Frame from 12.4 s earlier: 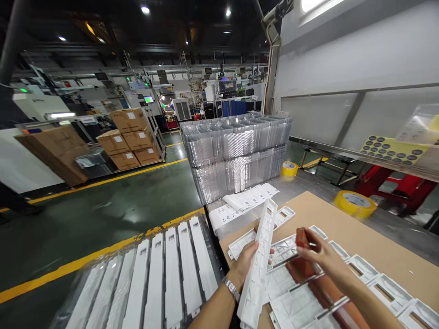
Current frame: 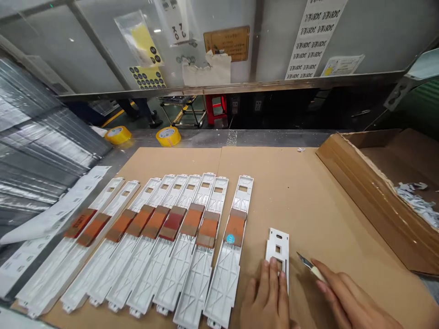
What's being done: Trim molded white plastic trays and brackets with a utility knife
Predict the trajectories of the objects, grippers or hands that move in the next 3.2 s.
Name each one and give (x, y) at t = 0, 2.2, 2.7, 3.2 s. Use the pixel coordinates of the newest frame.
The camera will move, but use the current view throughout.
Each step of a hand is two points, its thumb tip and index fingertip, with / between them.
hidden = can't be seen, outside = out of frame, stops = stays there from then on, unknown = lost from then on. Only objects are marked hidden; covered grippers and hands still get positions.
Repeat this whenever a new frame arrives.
utility knife: hidden hidden (285, 207) (319, 257)

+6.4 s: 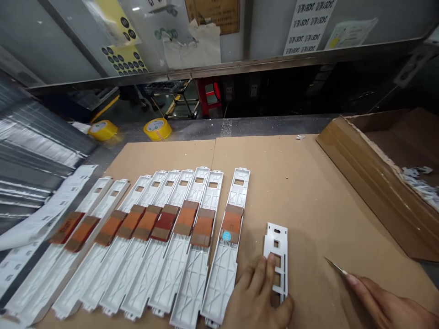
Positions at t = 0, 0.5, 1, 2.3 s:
white plastic bracket with cutouts: (275, 267) outside (271, 275) (275, 269)
utility knife: hidden hidden (327, 283) (295, 257)
left hand: (289, 297)/(288, 283) outside/(305, 301) (280, 323)/(278, 291) (276, 296)/(280, 273)

